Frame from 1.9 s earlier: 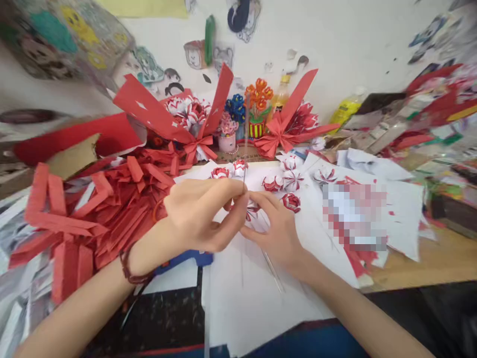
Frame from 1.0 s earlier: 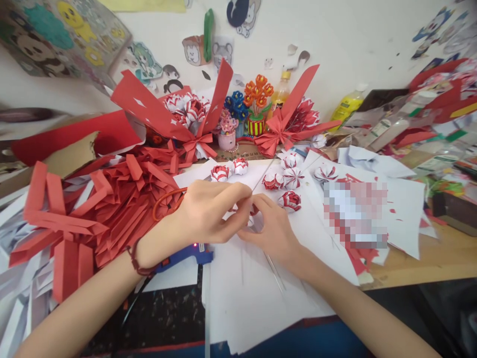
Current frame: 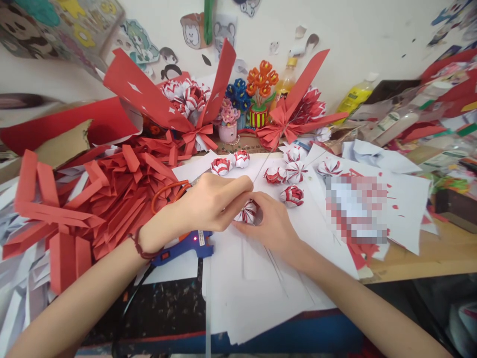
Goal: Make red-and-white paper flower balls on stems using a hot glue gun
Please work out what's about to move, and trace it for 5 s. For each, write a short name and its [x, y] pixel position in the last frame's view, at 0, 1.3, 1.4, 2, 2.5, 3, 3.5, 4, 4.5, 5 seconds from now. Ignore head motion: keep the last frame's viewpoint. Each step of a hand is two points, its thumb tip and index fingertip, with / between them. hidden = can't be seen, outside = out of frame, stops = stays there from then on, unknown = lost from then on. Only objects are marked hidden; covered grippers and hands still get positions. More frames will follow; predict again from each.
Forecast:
left hand: [246, 195]/[245, 202] [245, 195]/[245, 204] [246, 194]/[244, 203] [246, 197]/[246, 207] [247, 196]/[246, 204] [248, 197]/[246, 207] [247, 197]/[245, 203] [250, 204]/[249, 211] [249, 181]/[254, 172] [248, 169]/[241, 178]
right hand: [235, 219]/[241, 203] [238, 218]/[242, 205] [237, 218]/[243, 204] [238, 218]/[242, 205] [237, 218]/[242, 203] [237, 219]/[242, 205] [237, 219]/[244, 205] [240, 212]/[246, 190] [236, 220]/[242, 190] [237, 228]/[236, 189]

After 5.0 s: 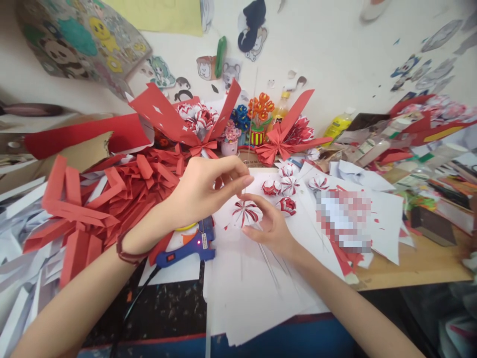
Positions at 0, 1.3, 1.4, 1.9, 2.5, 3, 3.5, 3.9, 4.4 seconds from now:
red-and-white paper flower ball on a thin stem: [245, 212] [232, 186] [229, 185] [219, 188] [224, 193] [230, 189] [222, 198] [223, 193] [229, 184]
left hand: [253, 179]/[247, 186] [246, 162]/[243, 157] [240, 153]/[238, 157] [224, 143]/[219, 154] [235, 148]/[226, 159] [238, 145]/[228, 156] [237, 144]/[223, 159] [233, 143]/[227, 157] [229, 149]/[232, 153]
right hand: [240, 230]/[240, 197] [223, 198]/[236, 172] [222, 199]/[236, 173] [222, 202]/[235, 171] [218, 207]/[223, 182] [220, 204]/[231, 184] [223, 210]/[220, 184] [222, 209]/[225, 180] [228, 197]/[238, 179]

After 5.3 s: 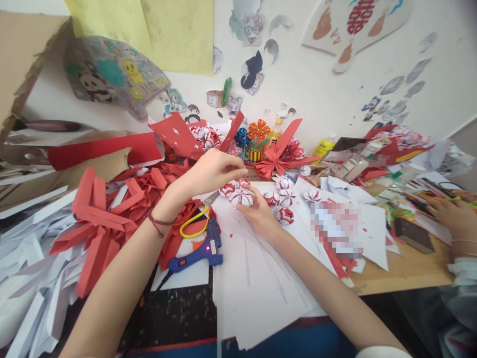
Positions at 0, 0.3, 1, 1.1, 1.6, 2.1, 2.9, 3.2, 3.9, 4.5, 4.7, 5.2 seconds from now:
red-and-white paper flower ball on a thin stem: [241, 194] [242, 195] [247, 196] [248, 196] [244, 197] [235, 200] [234, 206] [229, 205] [239, 206] [235, 199] [238, 203] [235, 200]
left hand: [247, 171]/[243, 177] [249, 172]/[247, 178] [252, 190]/[262, 178] [254, 193]/[263, 184] [256, 181]/[253, 188] [248, 162]/[237, 171] [251, 161]/[235, 173] [251, 162]/[234, 173] [253, 168]/[237, 174] [258, 165]/[243, 173] [250, 164]/[242, 174] [254, 164]/[246, 174]
right hand: [236, 205]/[242, 187] [236, 207]/[240, 187] [238, 207]/[247, 184] [238, 207]/[248, 184] [236, 209]/[245, 185] [248, 193]/[236, 188] [251, 189]/[237, 189] stops

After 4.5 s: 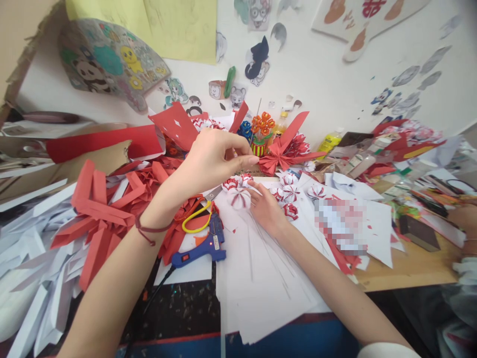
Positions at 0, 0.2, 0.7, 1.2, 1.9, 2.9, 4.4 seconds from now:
left hand: [266, 158]/[249, 167] [257, 158]/[248, 168] [261, 157]/[252, 169] [257, 157]/[251, 166] [261, 154]/[243, 167] [270, 158]/[245, 171] [256, 155]/[252, 156]
right hand: [258, 182]/[250, 183] [256, 182]/[249, 183] [256, 183]/[249, 183] [255, 183]/[249, 183] [254, 185]/[245, 185] [251, 188]/[236, 191] [236, 212]/[238, 187]

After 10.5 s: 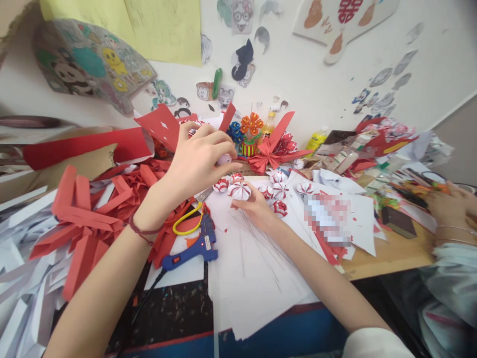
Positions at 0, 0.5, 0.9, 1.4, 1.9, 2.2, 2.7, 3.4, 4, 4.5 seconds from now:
left hand: [236, 163]/[235, 162] [246, 169]/[240, 171] [245, 171]/[237, 176] [246, 163]/[234, 171] [239, 148]/[230, 158] [237, 151]/[229, 161] [234, 155]/[226, 164] [236, 157]/[229, 161] [234, 166]/[224, 174] [235, 167]/[225, 174]
right hand: [232, 203]/[235, 185] [229, 208]/[232, 183] [228, 209]/[231, 185] [231, 203]/[239, 179] [235, 197]/[237, 192] [231, 201]/[231, 195] [228, 206]/[228, 201] [230, 202]/[229, 195] [229, 204]/[227, 184] [228, 204]/[227, 185]

